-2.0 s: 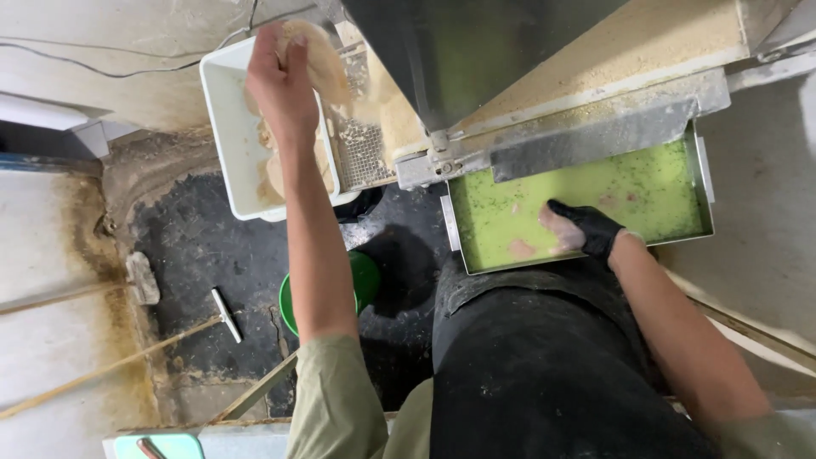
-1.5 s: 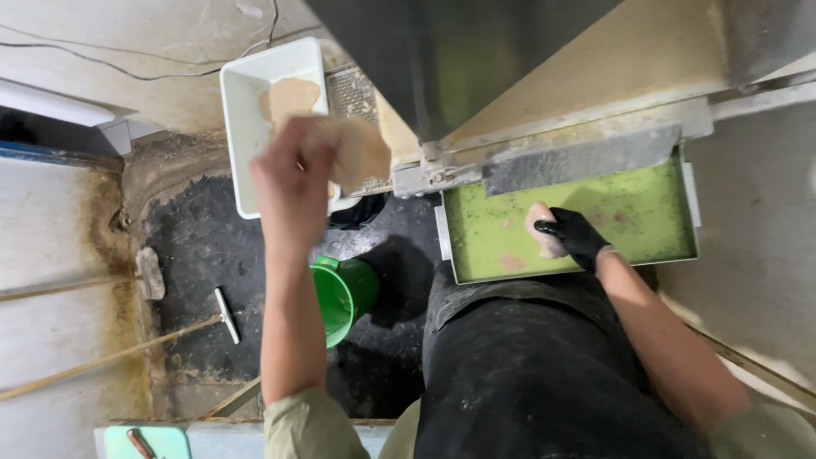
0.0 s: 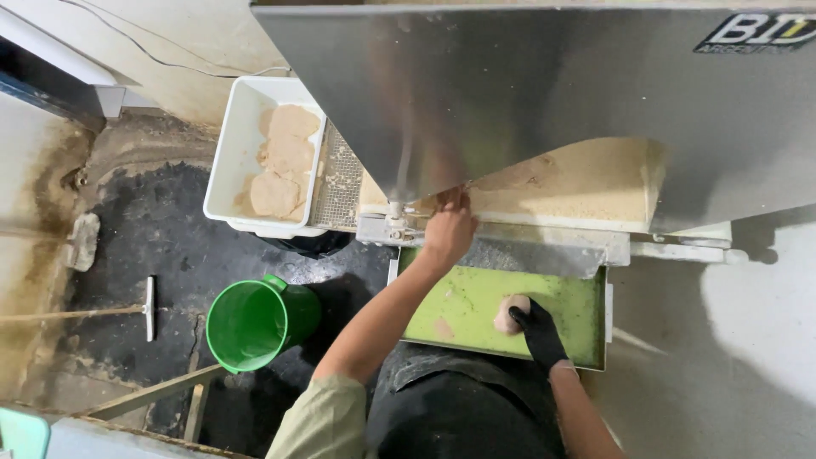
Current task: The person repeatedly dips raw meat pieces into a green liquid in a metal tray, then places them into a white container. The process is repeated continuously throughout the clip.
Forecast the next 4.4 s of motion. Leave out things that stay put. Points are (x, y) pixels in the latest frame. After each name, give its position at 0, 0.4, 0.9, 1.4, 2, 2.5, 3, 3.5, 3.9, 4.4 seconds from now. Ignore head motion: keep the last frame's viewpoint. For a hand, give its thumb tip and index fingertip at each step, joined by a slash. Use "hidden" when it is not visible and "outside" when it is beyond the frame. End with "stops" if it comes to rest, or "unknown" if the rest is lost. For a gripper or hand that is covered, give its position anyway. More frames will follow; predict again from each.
breaded meat cutlet: (510, 176) hidden hidden hidden hidden hidden hidden (335, 163) (347, 135) (300, 123)
meat cutlet: (511, 314) (499, 306) (500, 297) (507, 288) (558, 248) hidden hidden hidden hidden hidden
breaded meat cutlet: hidden hidden (374, 156) (340, 150) (276, 187) (268, 190) stops
left hand: (479, 223)/(464, 200) (458, 260)/(435, 222) (352, 138)/(358, 153) (334, 145)/(343, 129) (285, 166)/(257, 153) (372, 161)/(371, 168) (342, 169)/(345, 174) (317, 157)/(321, 147) (308, 121)/(322, 106) (254, 111)/(270, 92)
right hand: (506, 308)/(515, 297) (498, 299)/(511, 287) (503, 298)/(515, 285) (515, 293)/(519, 284) (589, 247)/(608, 245) (465, 225)/(470, 222) (482, 323)/(476, 311) (486, 324)/(486, 320) (487, 327)/(492, 322) (514, 307)/(520, 315)

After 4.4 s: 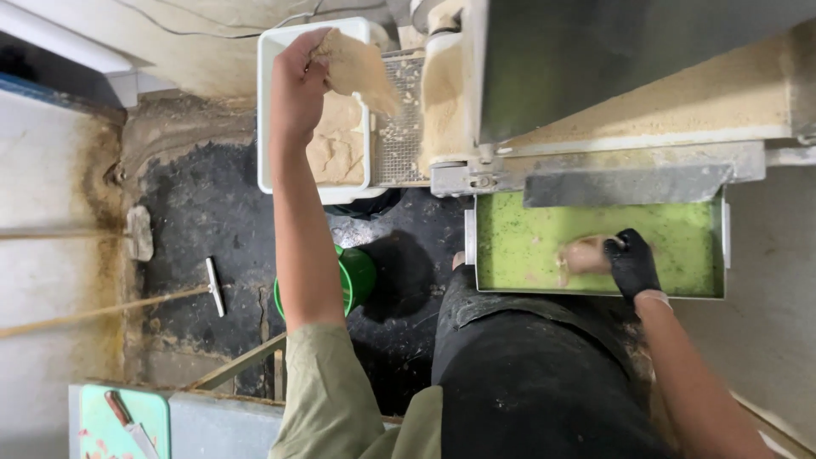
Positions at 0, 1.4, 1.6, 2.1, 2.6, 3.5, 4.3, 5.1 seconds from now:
breaded meat cutlet: (357, 69) (336, 113) stops
meat cutlet: hidden hidden hidden (423, 125) (422, 83) (389, 122) (679, 63) hidden
round meat cutlet: (584, 256) (633, 261) (618, 260) (622, 233) (616, 114) hidden (581, 102) hidden
left hand: (318, 59)/(332, 31) (446, 101)/(429, 95) (438, 95)/(419, 98) (411, 118)/(411, 119) (382, 66)/(387, 70) (361, 106)/(364, 93) (712, 47)/(712, 36) (424, 171)/(409, 170)
right hand: (605, 242)/(613, 250) (656, 242)/(632, 238) (621, 261)/(614, 253) (636, 247)/(650, 224) (655, 81)/(657, 98) (607, 270)/(614, 241) (615, 254)/(605, 243) (619, 247)/(629, 245)

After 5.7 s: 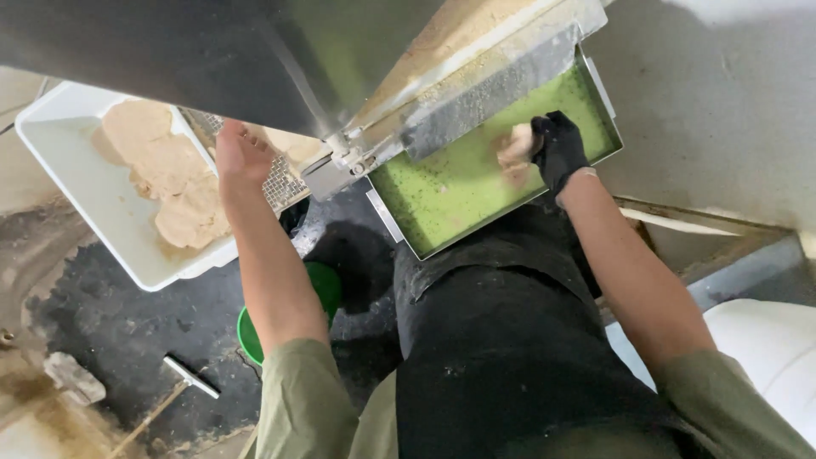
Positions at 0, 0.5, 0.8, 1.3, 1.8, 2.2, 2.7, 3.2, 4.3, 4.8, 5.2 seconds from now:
meat cutlet: hidden hidden hidden hidden hidden hidden hidden (264, 130) (172, 162) (153, 176) (153, 176)
round meat cutlet: hidden (224, 134) (190, 136) (281, 202) (392, 16) (421, 7) (421, 7) hidden hidden hidden hidden
meat cutlet: (516, 153) (500, 164) (492, 163) (488, 161) (488, 161) (499, 157) (514, 150) (532, 146) (509, 153) (521, 148) (500, 136)
left hand: (236, 124)/(240, 123) (196, 123)/(190, 115) (135, 120)/(141, 129) (268, 217)/(265, 186) outside (504, 162)/(488, 126) (239, 126)/(259, 139) (251, 126)/(255, 126) (100, 161)/(104, 146) (124, 180)/(116, 174) (210, 141)/(214, 137)
right hand: (543, 120)/(546, 123) (482, 145)/(486, 147) (503, 190)/(500, 151) (533, 153)/(536, 152) (554, 153)/(553, 148) (552, 162)/(547, 153) (530, 164)/(529, 144) (543, 136)/(545, 125) (509, 150)/(507, 162) (518, 145)/(508, 147) (540, 133)/(494, 122)

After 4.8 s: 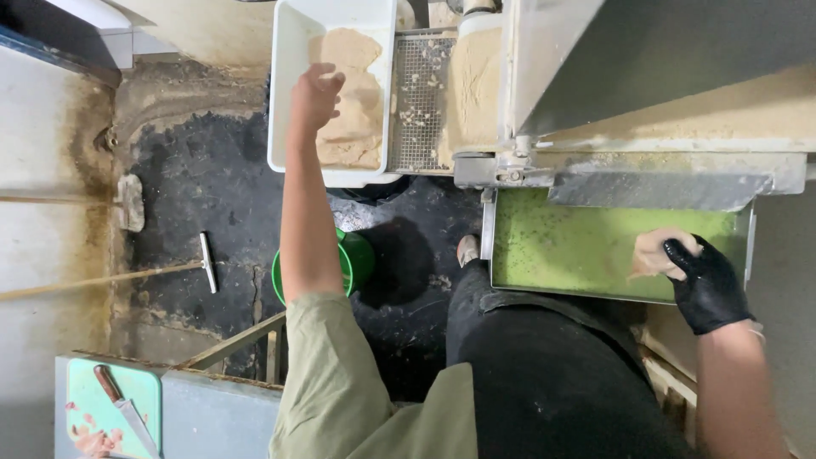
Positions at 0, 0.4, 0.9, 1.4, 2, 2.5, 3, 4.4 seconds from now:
round meat cutlet: hidden hidden hidden (435, 105) (432, 98) (389, 69) (339, 131) (339, 131)
meat cutlet: (660, 252) (648, 231) hidden hidden hidden hidden hidden hidden
left hand: (340, 79)/(333, 72) (417, 90)/(421, 90) (450, 76)/(449, 85) (425, 94)/(421, 94) (422, 60)/(415, 65) (351, 50)/(362, 27) (387, 93)/(368, 68) (478, 88)/(457, 81)
right hand: (666, 247)/(653, 244) (693, 249)/(659, 215) (753, 49)/(782, 14) (605, 130)/(631, 97) (619, 104)/(647, 84) (591, 256)/(593, 227) (622, 248)/(611, 229) (618, 247)/(630, 248)

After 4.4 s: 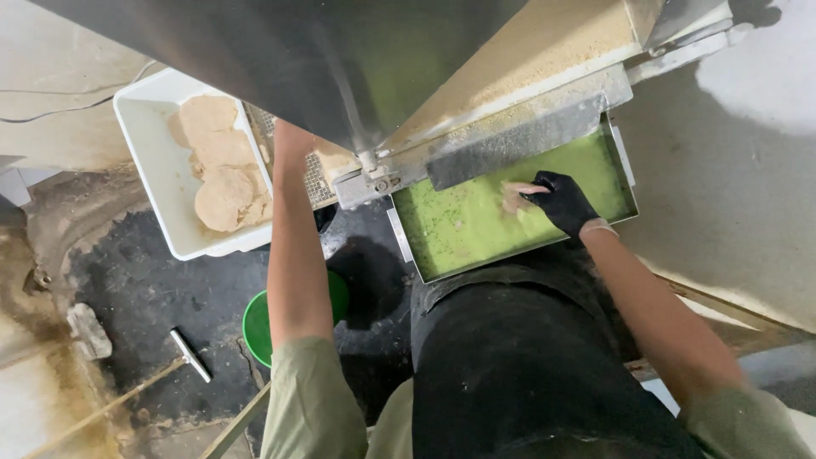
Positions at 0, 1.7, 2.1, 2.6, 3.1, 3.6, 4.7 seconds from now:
meat cutlet: hidden (229, 156) (431, 202) (456, 33) (456, 58) hidden hidden
meat cutlet: (519, 196) (526, 191) (551, 186) (627, 181) (588, 171) (533, 69) (491, 50)
left hand: (329, 110)/(311, 109) (192, 150)/(201, 137) (413, 191)/(421, 166) (475, 15)/(473, 11) (481, 89)/(452, 59) (469, 136)/(430, 108) (357, 195)/(340, 188)
right hand: (524, 198)/(534, 195) (532, 179)/(525, 174) (556, 174)/(557, 168) (602, 177)/(605, 173) (567, 168)/(568, 152) (537, 61)/(545, 38) (498, 206)/(491, 203)

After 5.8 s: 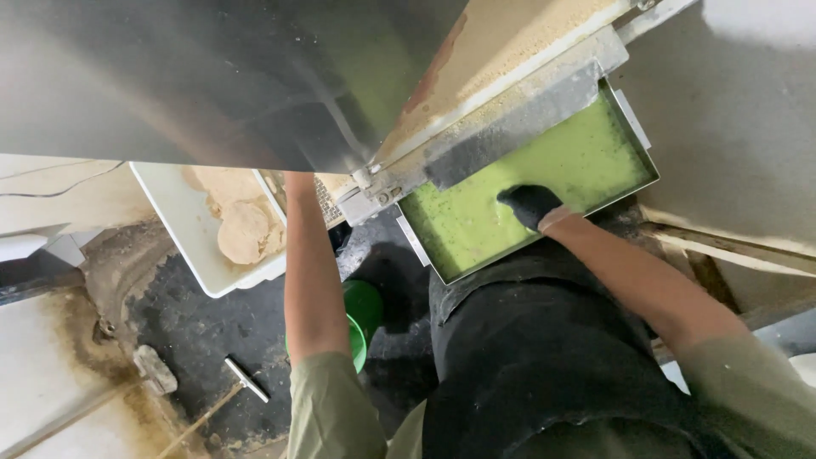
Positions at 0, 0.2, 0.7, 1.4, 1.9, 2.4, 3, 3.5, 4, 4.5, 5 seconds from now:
meat cutlet: hidden hidden hidden (281, 171) (224, 183) (216, 181) stops
meat cutlet: (436, 64) hidden hidden hidden hidden hidden (285, 178) (171, 204) (112, 352) (527, 143) (479, 40)
raw meat cutlet: hidden (537, 213) (550, 211) (554, 176) (574, 171) (540, 188) (547, 177) (538, 187) (542, 170) (577, 160) (573, 169)
left hand: (337, 144)/(327, 141) (340, 141)/(329, 138) (306, 134)/(291, 137) (261, 162)/(245, 151) (209, 178)/(187, 166) (278, 168)/(246, 151) (293, 170)/(286, 170) (212, 149)/(201, 137) (207, 223)/(199, 211) (467, 110)/(470, 100) (518, 68)/(480, 13)
right hand: (503, 201)/(508, 203) (514, 196)/(507, 187) (555, 209)/(538, 199) (558, 184)/(556, 170) (569, 181)/(579, 173) (538, 175)/(523, 193) (547, 178)/(548, 165) (527, 195)/(544, 172) (536, 176)/(549, 162) (570, 159)/(584, 151) (583, 162)/(581, 145)

